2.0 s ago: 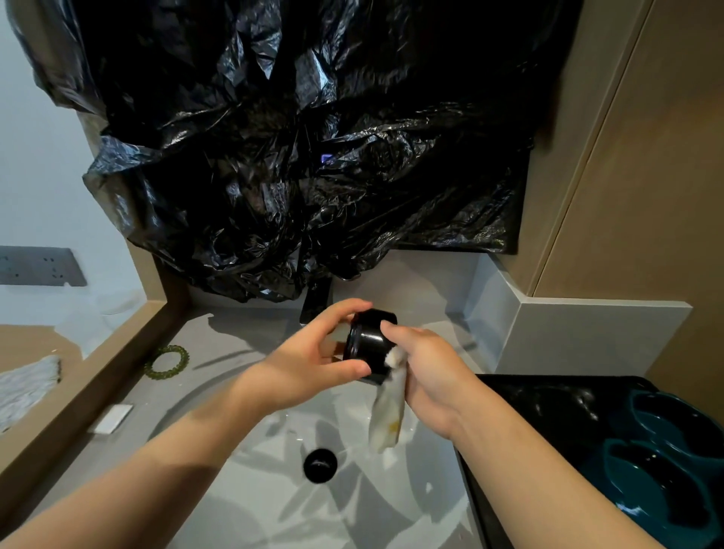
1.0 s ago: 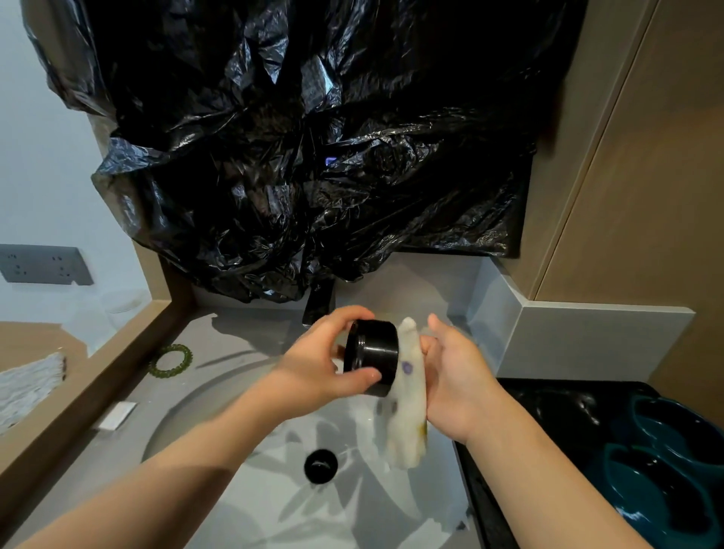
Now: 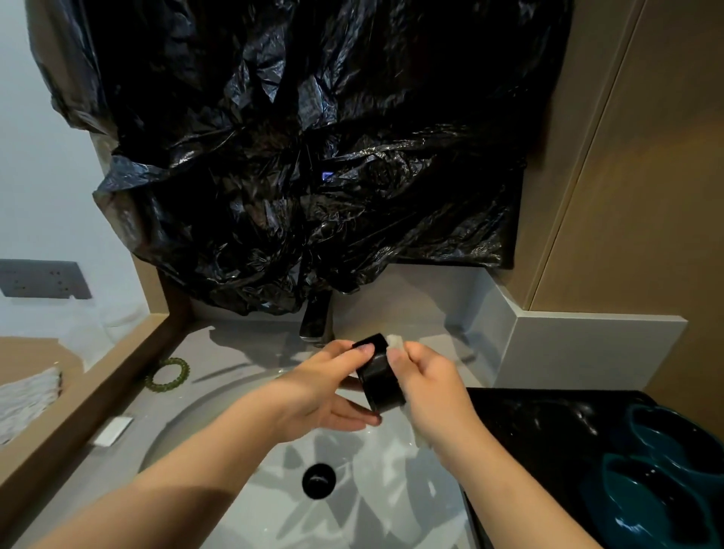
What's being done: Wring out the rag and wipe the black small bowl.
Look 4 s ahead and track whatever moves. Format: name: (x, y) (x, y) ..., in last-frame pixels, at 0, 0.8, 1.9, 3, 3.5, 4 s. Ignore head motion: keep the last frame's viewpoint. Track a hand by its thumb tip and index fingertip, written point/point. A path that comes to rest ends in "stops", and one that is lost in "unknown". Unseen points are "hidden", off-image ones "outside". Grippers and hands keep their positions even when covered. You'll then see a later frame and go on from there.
small black bowl: (379, 374) (374, 360) (342, 369) (350, 346) (351, 332) (357, 334)
white spotted rag: (398, 349) (403, 375) (389, 338) (397, 386) (390, 368) (373, 375)
left hand: (370, 341)/(376, 343) (366, 337)/(374, 343) (335, 334)/(372, 356) (357, 339)/(359, 311) (380, 344)/(374, 300) (374, 334)/(366, 314)
right hand: (391, 344)/(383, 368) (407, 329)/(383, 334) (319, 411)/(343, 362) (397, 324)/(371, 328) (379, 319)/(370, 296) (388, 312)/(377, 340)

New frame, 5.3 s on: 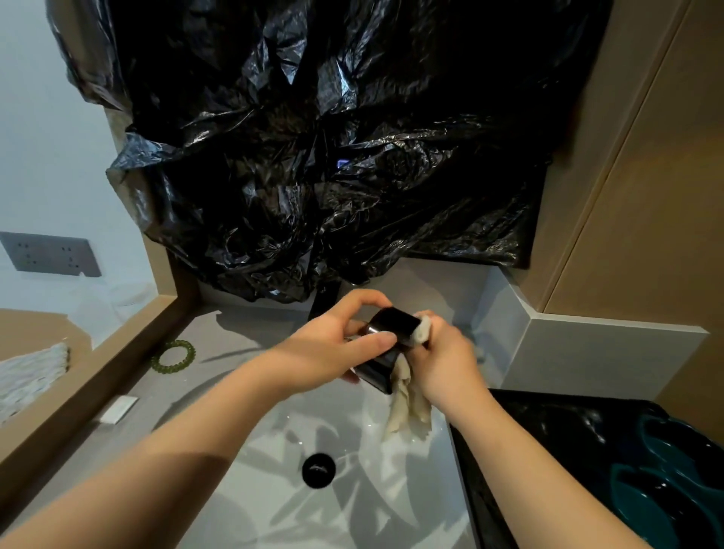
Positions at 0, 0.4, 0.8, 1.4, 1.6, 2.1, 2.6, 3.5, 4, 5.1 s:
small black bowl: (385, 345) (382, 344) (388, 388) (382, 385) (382, 370) (383, 360) (393, 391) (399, 412) (390, 363) (524, 515)
white spotted rag: (407, 394) (410, 348) (407, 368) (399, 361) (412, 367) (397, 410) (403, 357) (390, 361) (394, 425) outside
left hand: (396, 341)/(400, 313) (395, 364)/(391, 345) (402, 374)/(379, 373) (385, 379)/(365, 373) (387, 378)/(364, 371) (386, 375)/(358, 366) (395, 393)/(387, 373) (390, 394)/(383, 389) (393, 376)/(373, 363) (503, 461)/(502, 479)
right hand: (407, 335)/(396, 331) (416, 320)/(413, 312) (411, 369)/(403, 358) (406, 369)/(386, 342) (410, 352)/(408, 350) (399, 377)/(388, 379) (412, 353)/(398, 339) (389, 393)/(381, 356) (383, 404)/(380, 402) (647, 547)/(644, 546)

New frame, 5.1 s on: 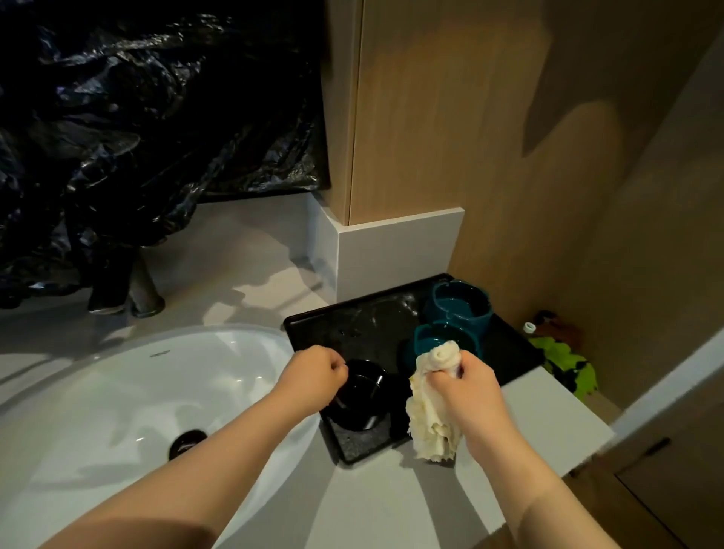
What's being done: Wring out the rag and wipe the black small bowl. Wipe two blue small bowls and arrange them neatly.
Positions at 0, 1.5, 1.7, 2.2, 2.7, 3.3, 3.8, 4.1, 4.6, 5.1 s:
small black bowl: (360, 394) (340, 386) stops
white spotted rag: (433, 405) (393, 322) (306, 334) (223, 356) (222, 355) (220, 352) (220, 308) (197, 323) (184, 323) (217, 347)
faceted teal-blue bowl: (441, 340) (351, 309) (253, 334) (99, 325) (116, 315) (162, 324) (159, 341) (163, 361) (178, 372) (160, 364)
left hand: (340, 361)/(343, 375) (327, 313)/(314, 308) (234, 337)/(228, 334) (116, 347)/(76, 293) (116, 360)/(104, 285) (182, 341)/(145, 310) (170, 351)/(157, 321) (161, 352)/(162, 342) (176, 355)/(182, 343) (168, 350)/(167, 340)
right hand: (435, 374)/(433, 375) (380, 294)/(379, 292) (288, 312)/(287, 307) (224, 308)/(216, 309) (222, 308)/(215, 311) (205, 347)/(192, 342) (200, 312)/(229, 287) (185, 319)/(164, 275) (176, 318)/(151, 295) (185, 315)/(192, 310)

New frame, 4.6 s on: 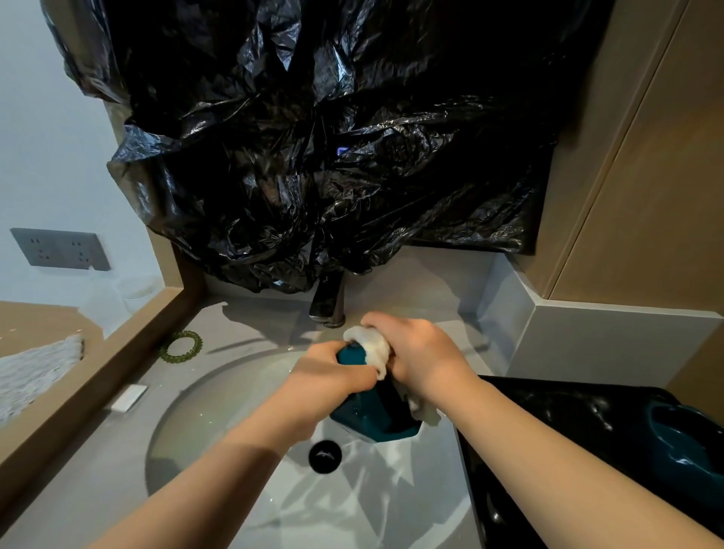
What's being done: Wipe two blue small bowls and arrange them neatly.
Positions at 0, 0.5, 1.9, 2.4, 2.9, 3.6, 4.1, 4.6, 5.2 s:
white spotted rag: (376, 351) (394, 383) (399, 389) (391, 372) (390, 379) (391, 366) (396, 380) (389, 357) (377, 355)
faceted teal-blue bowl: (373, 398) (356, 383) (369, 380) (376, 415) (370, 376) (374, 366) (377, 412) (361, 349) (366, 400)
left hand: (371, 381)/(373, 369) (361, 372)/(359, 361) (374, 380)/(377, 362) (378, 389)/(382, 379) (369, 351)/(360, 353) (368, 353)/(359, 336) (387, 395)/(385, 373) (360, 352)/(355, 333) (366, 385)/(362, 369)
right hand: (373, 345)/(358, 317) (377, 343)/(381, 340) (400, 371)/(401, 367) (396, 368)/(386, 343) (401, 365)/(396, 369) (399, 359)/(399, 347) (401, 368)/(387, 350) (395, 354)/(388, 347) (378, 359)/(367, 330)

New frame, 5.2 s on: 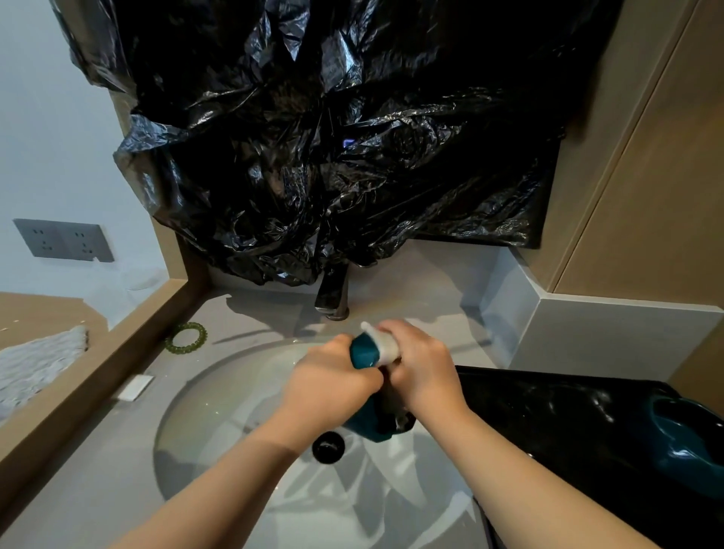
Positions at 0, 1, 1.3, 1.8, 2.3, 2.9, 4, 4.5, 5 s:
white spotted rag: (384, 346) (393, 368) (397, 383) (400, 364) (397, 363) (414, 375) (395, 364) (419, 380) (413, 346)
faceted teal-blue bowl: (373, 391) (372, 352) (382, 351) (379, 344) (387, 409) (393, 349) (390, 408) (398, 364) (365, 379)
left hand: (373, 375)/(368, 360) (363, 347)/(362, 327) (376, 358)/(371, 332) (370, 339)/(368, 319) (388, 380)/(381, 373) (391, 366)/(381, 339) (381, 381)/(385, 361) (406, 353)/(382, 335) (345, 338)/(392, 346)
right hand: (384, 350)/(373, 322) (392, 372)/(385, 364) (406, 370)/(395, 365) (396, 367)/(388, 353) (394, 355)/(375, 331) (414, 365)/(400, 359) (394, 358)/(383, 334) (405, 372)/(404, 366) (416, 327)/(434, 312)

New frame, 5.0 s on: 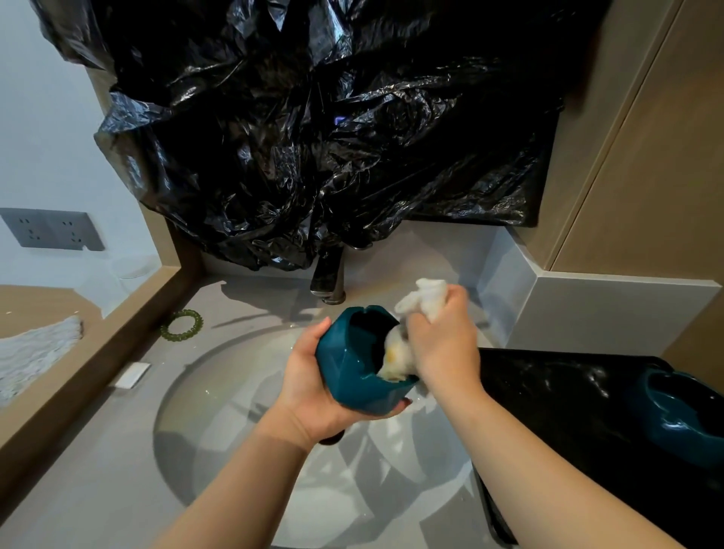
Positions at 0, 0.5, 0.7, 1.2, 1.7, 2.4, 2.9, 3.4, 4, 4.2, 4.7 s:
white spotted rag: (409, 326) (376, 334) (360, 332) (369, 332) (377, 333) (381, 363) (385, 387) (424, 313) (393, 295) (376, 317) (401, 309)
faceted teal-blue bowl: (362, 360) (353, 365) (347, 363) (373, 382) (357, 375) (356, 368) (357, 371) (338, 358) (351, 340) (351, 356) (384, 356)
left hand: (341, 320)/(389, 326) (337, 318)/(379, 323) (337, 313)/(378, 325) (366, 337)/(393, 348) (350, 327)/(386, 344) (350, 315)/(381, 337) (345, 318)/(380, 333) (323, 313)/(355, 325) (334, 293)/(365, 309) (343, 300)/(378, 322) (405, 335)/(387, 313)
right hand: (412, 308)/(431, 292) (375, 327)/(399, 307) (355, 336)/(346, 330) (393, 386)/(386, 391) (357, 362)/(329, 364) (369, 336)/(361, 344) (353, 363)/(360, 363) (432, 278)/(434, 266) (413, 291)/(395, 277) (377, 324)/(356, 287) (401, 309)/(404, 312)

